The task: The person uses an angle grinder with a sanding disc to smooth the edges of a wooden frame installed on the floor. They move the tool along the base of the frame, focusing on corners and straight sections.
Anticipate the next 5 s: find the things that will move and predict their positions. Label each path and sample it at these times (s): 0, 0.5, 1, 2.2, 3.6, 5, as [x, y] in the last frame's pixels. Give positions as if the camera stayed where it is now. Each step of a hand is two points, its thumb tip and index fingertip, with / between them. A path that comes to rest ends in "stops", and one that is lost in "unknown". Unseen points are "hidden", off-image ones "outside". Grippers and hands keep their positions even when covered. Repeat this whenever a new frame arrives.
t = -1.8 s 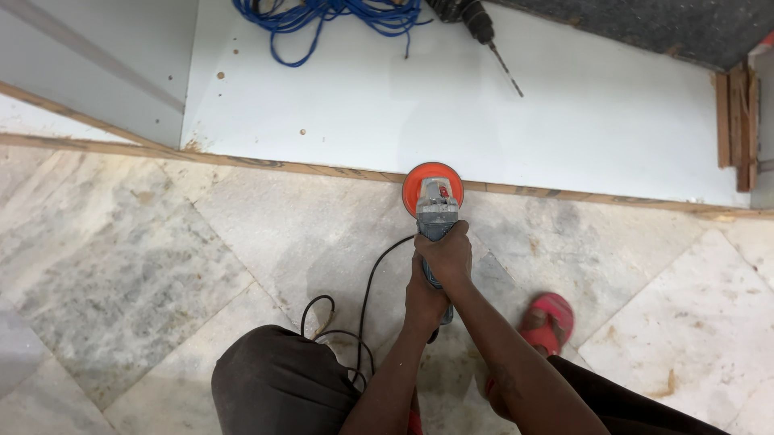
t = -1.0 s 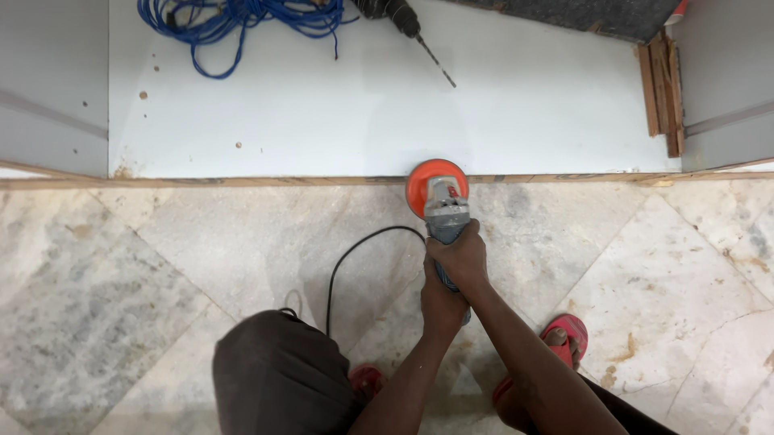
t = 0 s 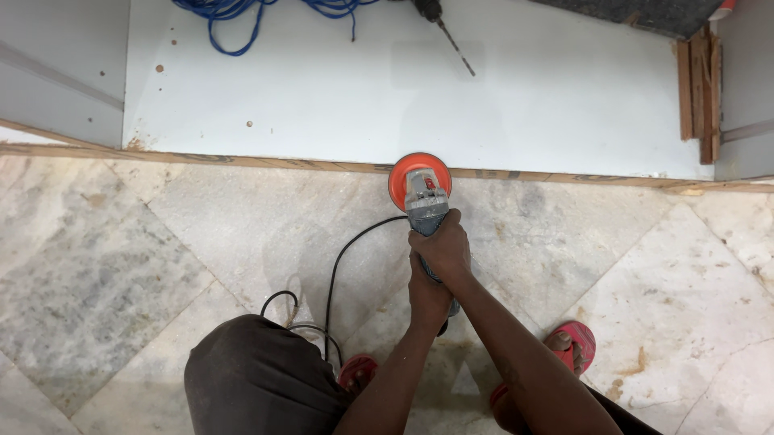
grey angle grinder with orange sanding disc: [427, 211] [459, 212] [488, 214] [551, 220] [638, 222] [601, 246]
left hand: [463, 270]/[423, 240] [485, 277]/[447, 243] [505, 281]/[467, 241] [562, 291]/[520, 240] [636, 293]/[597, 231] [576, 316]/[549, 252]
right hand: [412, 235]/[442, 224] [440, 233]/[472, 228] [467, 232]/[496, 231] [526, 234]/[554, 239] [610, 228]/[633, 241] [575, 243]/[577, 248]

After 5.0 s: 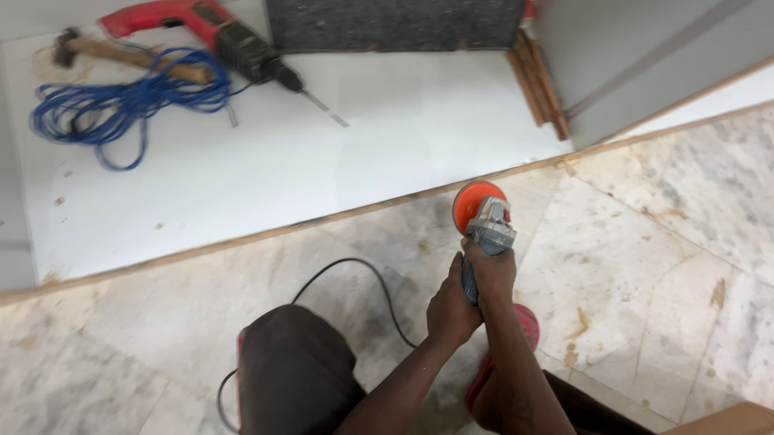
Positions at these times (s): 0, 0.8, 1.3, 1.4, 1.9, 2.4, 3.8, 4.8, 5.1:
grey angle grinder with orange sanding disc: [489, 234] [188, 226] [86, 274] [81, 280] [55, 334] [36, 343] [50, 336] [65, 331] [67, 331]
left hand: [491, 300]/[454, 252] [248, 301]/[168, 260] [170, 340]/[95, 309] [168, 341]/[96, 316] [122, 392]/[71, 355] [93, 398]/[64, 361] [105, 390]/[71, 356] [115, 387]/[80, 352] [117, 388]/[82, 353]
right hand: [465, 240]/[473, 242] [162, 259]/[173, 240] [62, 315]/[77, 299] [60, 326]/[76, 309] [29, 370]/[54, 361] [11, 378]/[33, 370] [23, 371]/[42, 360] [41, 363]/[63, 353] [41, 364]/[61, 355]

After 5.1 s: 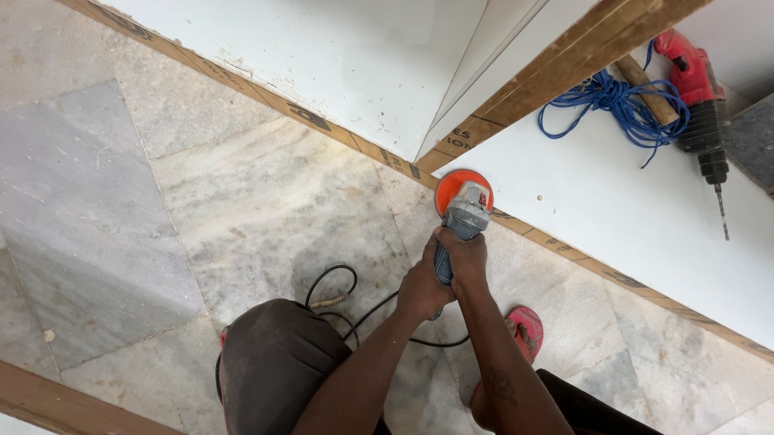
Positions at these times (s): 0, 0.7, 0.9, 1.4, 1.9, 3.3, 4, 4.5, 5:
grey angle grinder with orange sanding disc: [464, 220] [452, 213] [455, 215] [473, 224] [470, 221] [450, 201] [450, 202] [454, 205] [455, 208]
left hand: [461, 292]/[428, 233] [455, 285]/[419, 226] [459, 288]/[422, 229] [469, 296]/[437, 236] [468, 292]/[434, 233] [455, 274]/[418, 217] [454, 275]/[418, 217] [452, 277]/[419, 219] [455, 279]/[421, 223]
right hand: [439, 229]/[441, 230] [428, 222]/[430, 222] [431, 225]/[433, 226] [448, 234]/[450, 235] [445, 231]/[448, 232] [426, 211]/[429, 215] [426, 213]/[429, 215] [426, 215]/[429, 217] [429, 218]/[434, 221]

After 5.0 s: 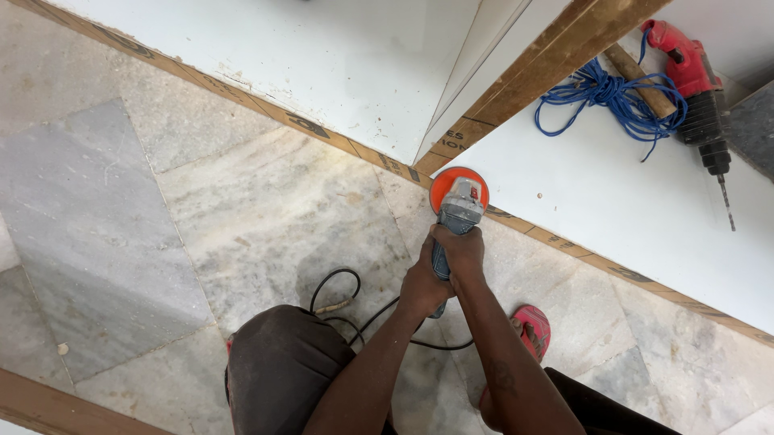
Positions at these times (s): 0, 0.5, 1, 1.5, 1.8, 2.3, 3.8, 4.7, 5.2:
grey angle grinder with orange sanding disc: [460, 215] [461, 216] [461, 217] [486, 236] [475, 231] [466, 225] [466, 226] [471, 227] [475, 228]
left hand: [463, 287]/[427, 231] [463, 287]/[428, 230] [465, 289]/[428, 232] [479, 308]/[448, 248] [474, 304]/[440, 244] stops
right hand: [434, 226]/[439, 229] [435, 229]/[439, 231] [436, 228]/[439, 230] [460, 246]/[462, 247] [451, 242]/[453, 243] [441, 238]/[445, 241] [442, 239]/[445, 240] [447, 239]/[448, 243] [450, 240]/[452, 242]

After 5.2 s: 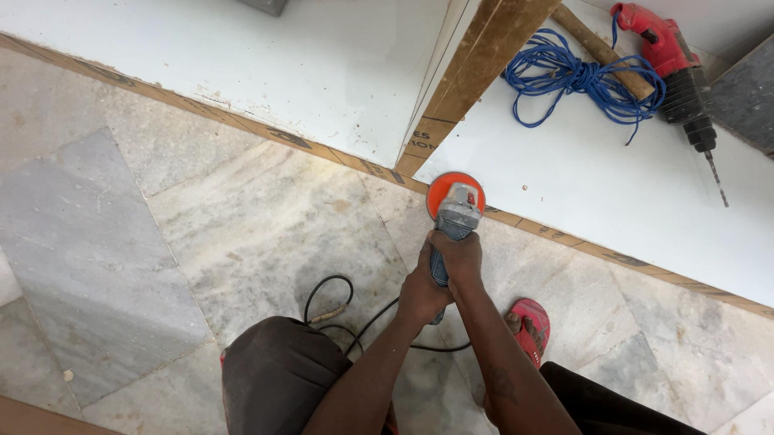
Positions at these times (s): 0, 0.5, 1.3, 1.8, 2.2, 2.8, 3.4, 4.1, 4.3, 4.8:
grey angle grinder with orange sanding disc: [457, 220] [444, 216] [477, 233] [464, 227] [491, 236] [463, 225] [477, 234] [501, 240] [506, 242] [488, 237]
left hand: [461, 292]/[424, 236] [454, 286]/[415, 234] [478, 305]/[442, 247] [476, 298]/[433, 245] [491, 308]/[454, 250] [477, 297]/[431, 244] [487, 306]/[444, 251] [503, 311]/[465, 253] [504, 311]/[468, 253] [493, 310]/[454, 251]
right hand: [433, 234]/[435, 236] [420, 230]/[425, 234] [452, 245]/[454, 247] [441, 241]/[444, 244] [467, 248]/[468, 250] [441, 241]/[446, 244] [455, 248]/[455, 251] [478, 251]/[478, 253] [482, 252]/[483, 254] [466, 249]/[466, 250]

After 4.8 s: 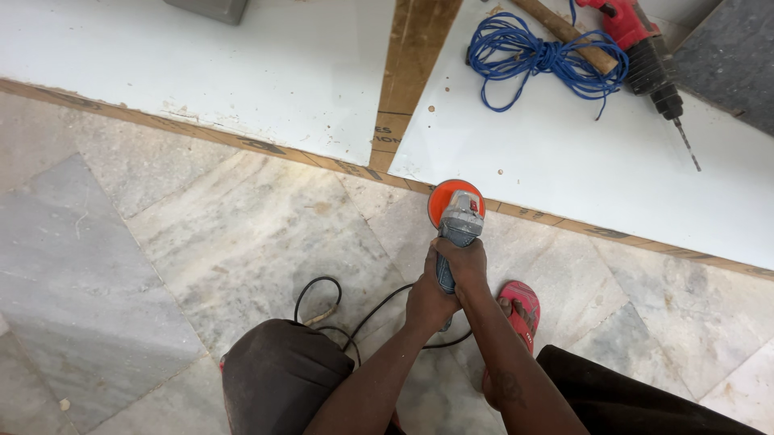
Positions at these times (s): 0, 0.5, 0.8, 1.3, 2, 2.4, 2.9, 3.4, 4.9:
grey angle grinder with orange sanding disc: [460, 226] [439, 222] [427, 216] [442, 222] [438, 222] [456, 223] [485, 228] [490, 220] [456, 208]
left hand: [471, 298]/[429, 243] [454, 292]/[410, 241] [446, 288]/[400, 238] [454, 291]/[412, 240] [456, 289]/[409, 242] [469, 294]/[425, 241] [486, 298]/[448, 241] [490, 293]/[454, 235] [473, 277]/[428, 228]
right hand: [438, 240]/[440, 241] [416, 238]/[420, 238] [405, 233]/[411, 235] [417, 236]/[421, 238] [417, 237]/[420, 239] [434, 238]/[435, 239] [460, 239]/[461, 242] [464, 232]/[468, 236] [436, 223]/[450, 226]

